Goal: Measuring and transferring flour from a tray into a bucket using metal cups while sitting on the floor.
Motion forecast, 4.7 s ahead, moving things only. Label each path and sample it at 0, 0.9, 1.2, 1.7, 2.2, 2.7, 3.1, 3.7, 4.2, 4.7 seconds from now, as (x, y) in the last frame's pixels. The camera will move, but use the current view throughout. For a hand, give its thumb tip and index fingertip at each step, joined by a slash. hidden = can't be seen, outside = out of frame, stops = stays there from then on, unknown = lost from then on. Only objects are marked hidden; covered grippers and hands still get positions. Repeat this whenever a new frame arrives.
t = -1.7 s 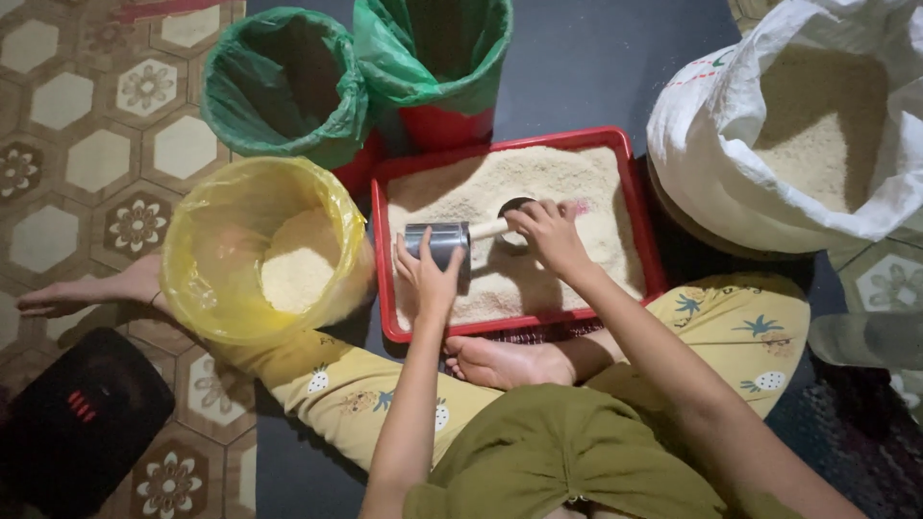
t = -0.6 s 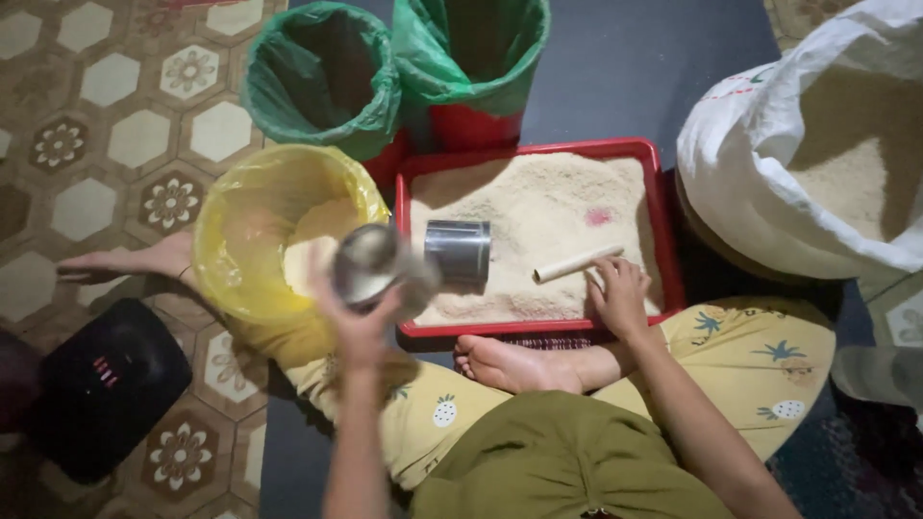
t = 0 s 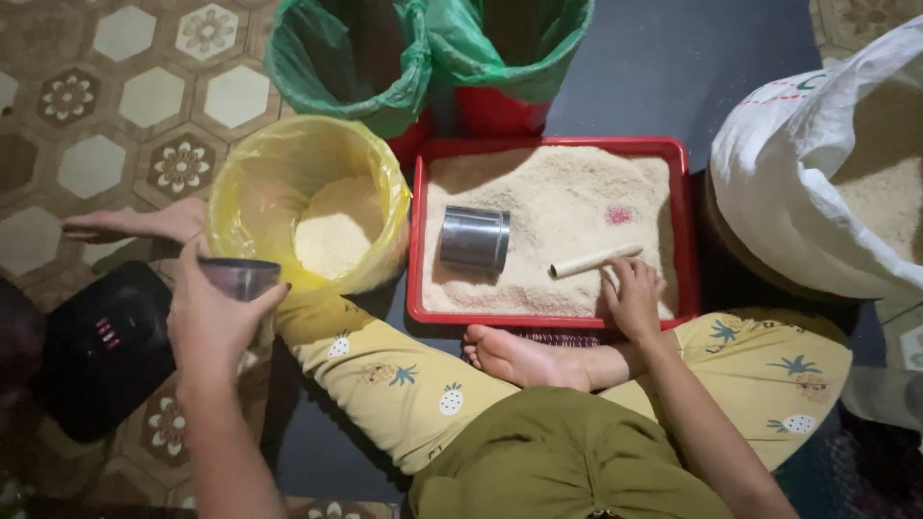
large gray metal cup: (475, 239) (475, 239) (475, 239) (475, 239) (476, 226) (521, 218) (499, 228) (477, 232) (533, 161) (562, 149)
small shiny steel cup: (238, 284) (259, 234) (264, 232) (452, 242) (634, 186) (593, 215) (598, 189) (575, 217) stops
left hand: (282, 296)/(199, 244) (283, 266)/(228, 188) (292, 259)/(228, 194) (485, 274)/(419, 209) (522, 231)/(463, 192) (559, 219)/(505, 177) (491, 219)/(445, 216) (489, 238)/(421, 216) (562, 207)/(529, 127) (578, 199)/(575, 117)
right hand: (604, 281)/(609, 259) (605, 281)/(610, 260) (603, 278)/(609, 259) (526, 288)/(540, 225) (625, 195)/(636, 200) (609, 215)/(607, 220) (597, 204)/(595, 208) (553, 245)/(561, 227) (589, 265)/(591, 250) (596, 264)/(597, 257)

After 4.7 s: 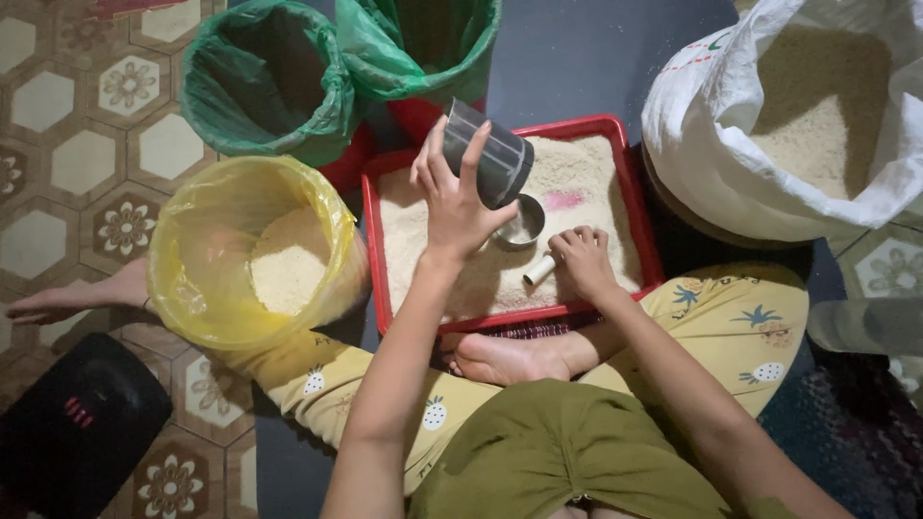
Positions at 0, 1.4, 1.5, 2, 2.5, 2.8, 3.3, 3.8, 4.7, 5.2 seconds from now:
large gray metal cup: (487, 156) (430, 248) (430, 248) (430, 248) (430, 248) (430, 248) (430, 248) (430, 248) (429, 239) (425, 233)
small shiny steel cup: (518, 222) (512, 218) (513, 218) (433, 244) (155, 360) (193, 337) (176, 286) (345, 263) (465, 172) (529, 202)
left hand: (515, 201)/(489, 125) (526, 243)/(490, 193) (541, 247)/(497, 190) (475, 263)/(406, 215) (217, 359)/(79, 339) (241, 352)/(170, 283) (175, 237)/(156, 247) (386, 295)/(334, 189) (471, 258)/(412, 220) (469, 245)/(416, 212)
right hand: (554, 257)/(553, 250) (558, 265)/(546, 242) (566, 278)/(556, 250) (573, 275)/(568, 252) (564, 277)/(563, 259) (568, 278)/(565, 259) (569, 278)/(565, 258) (520, 278)/(525, 240) (474, 198)/(473, 191) (532, 207)/(539, 210)

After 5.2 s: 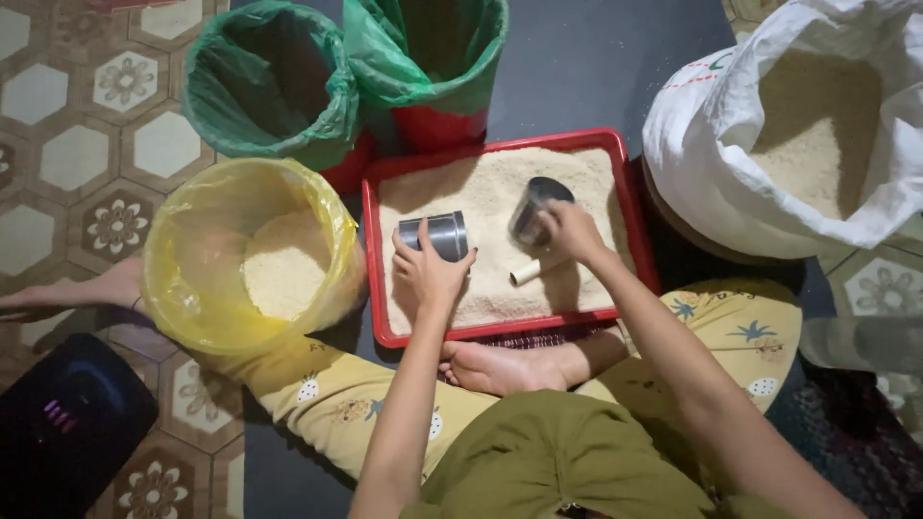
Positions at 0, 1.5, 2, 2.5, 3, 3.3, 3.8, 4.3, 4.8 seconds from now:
large gray metal cup: (433, 239) (430, 257) (472, 184) (482, 160) (430, 248) (433, 249) (424, 259) stops
small shiny steel cup: (539, 212) (515, 231) (516, 232) (516, 232) (516, 232) (516, 232) (515, 228) (483, 224) (123, 387)
white leveling tube: (539, 267) (539, 267) (546, 270) (545, 269) (515, 212) (484, 214) (540, 266) stops
left hand: (477, 252)/(425, 218) (438, 264)/(385, 249) (504, 227)/(463, 159) (514, 203)/(475, 138) (468, 262)/(424, 230) (474, 259)/(425, 230) (534, 245)/(496, 198) (516, 246)/(464, 191) (188, 380)/(32, 381)
right hand: (540, 216)/(546, 220) (515, 264)/(515, 251) (554, 273)/(554, 261) (554, 272)/(553, 260) (527, 223)/(524, 208) (512, 216)/(505, 203) (551, 276)/(543, 255) (560, 292)/(555, 269) (556, 291)/(557, 271)

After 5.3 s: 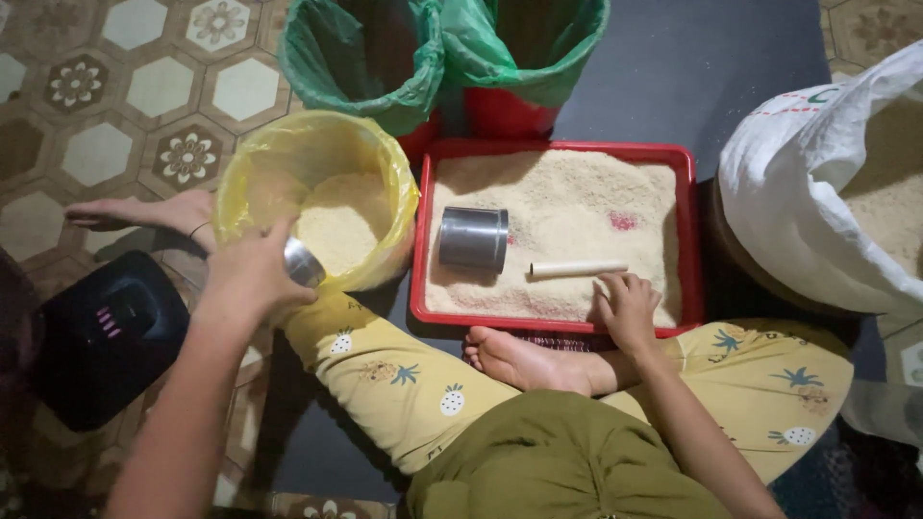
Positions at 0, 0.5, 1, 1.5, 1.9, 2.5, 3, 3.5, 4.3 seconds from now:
large gray metal cup: (473, 239) (473, 239) (473, 239) (481, 230) (479, 225) (535, 214) (481, 253) (483, 224) (547, 158)
small shiny steel cup: (293, 264) (266, 234) (483, 218) (608, 180) (616, 190) (595, 217) (579, 206) (566, 226) (576, 223)
left hand: (321, 300)/(293, 221) (282, 269)/(256, 201) (503, 257)/(458, 155) (517, 245)/(481, 207) (519, 246)/(465, 202) (559, 214)/(503, 183) (474, 253)/(425, 241) (500, 238)/(437, 205) (562, 209)/(556, 135)
right hand: (595, 294)/(597, 277) (594, 296)/(596, 278) (541, 278)/(561, 228) (594, 196)/(605, 198) (613, 195)/(620, 201) (605, 218)/(602, 227) (569, 231)/(566, 224) (552, 260)/(554, 250) (589, 275)/(594, 261)

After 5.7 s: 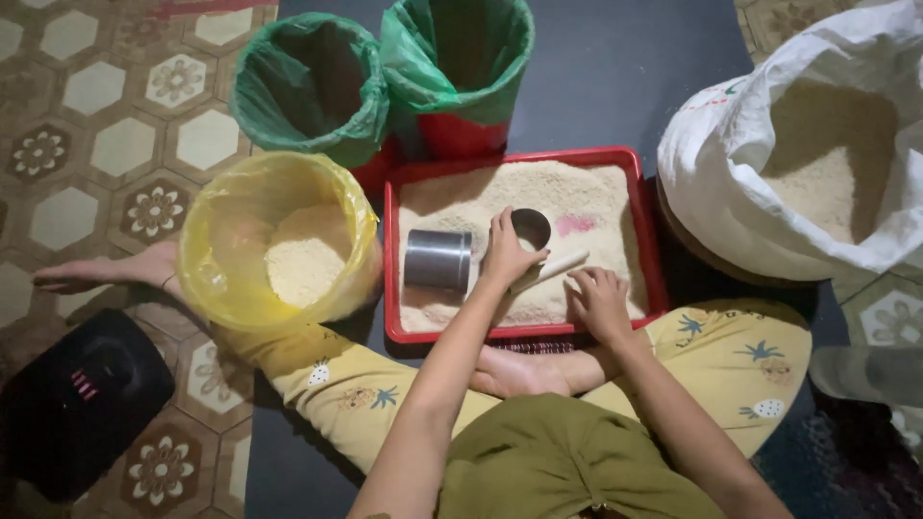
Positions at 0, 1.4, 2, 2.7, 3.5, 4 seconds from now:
large gray metal cup: (437, 259) (437, 259) (437, 259) (437, 259) (460, 238) (490, 240)
small shiny steel cup: (526, 232) (268, 292) (363, 214) (549, 217) (536, 226) (560, 218)
left hand: (548, 257)/(512, 208) (285, 321)/(258, 253) (399, 249)/(344, 154) (508, 255)/(475, 203) (500, 247)/(443, 214) (484, 225)/(448, 222)
right hand: (570, 296)/(566, 274) (574, 288)/(574, 272) (574, 288)/(574, 272) (552, 241)/(566, 244) (547, 230)/(553, 240) (583, 216)/(585, 212)

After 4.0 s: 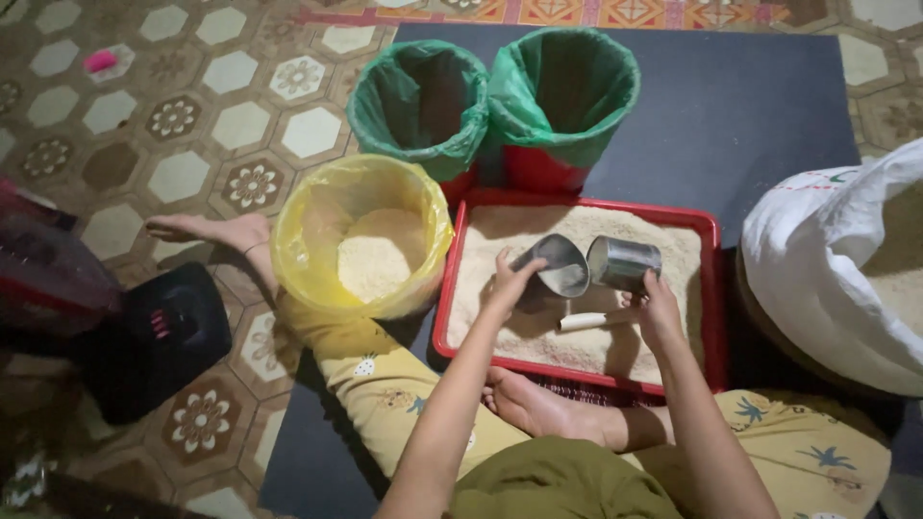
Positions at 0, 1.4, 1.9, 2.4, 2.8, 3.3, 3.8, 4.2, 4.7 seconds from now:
large gray metal cup: (549, 271) (602, 205) (540, 244) (510, 272) (496, 279) stops
small shiny steel cup: (625, 265) (600, 278) (600, 278) (600, 278) (602, 273) (577, 294) (439, 220) (425, 211) (438, 205)
white leveling tube: (601, 319) hidden (594, 331) (606, 256) (610, 330) (618, 319) stops
black and red electric fan: (104, 308) (104, 308) (104, 308) (104, 308) (104, 308) (104, 308) (104, 308) (35, 299) outside
left hand: (549, 256)/(512, 246) (609, 261)/(659, 216) (566, 284)/(567, 217) (553, 274)/(537, 235) (610, 309)/(599, 239) (598, 329)/(558, 252) (147, 394)/(110, 429) (92, 355)/(79, 383) (102, 219)/(121, 240)
right hand: (649, 268)/(650, 264) (602, 335)/(603, 314) (609, 350)/(606, 327) (622, 273)/(617, 254) (628, 359)/(626, 328) (566, 342)/(597, 268) (478, 247)/(431, 190) (454, 222)/(421, 201) (473, 227)/(448, 177)

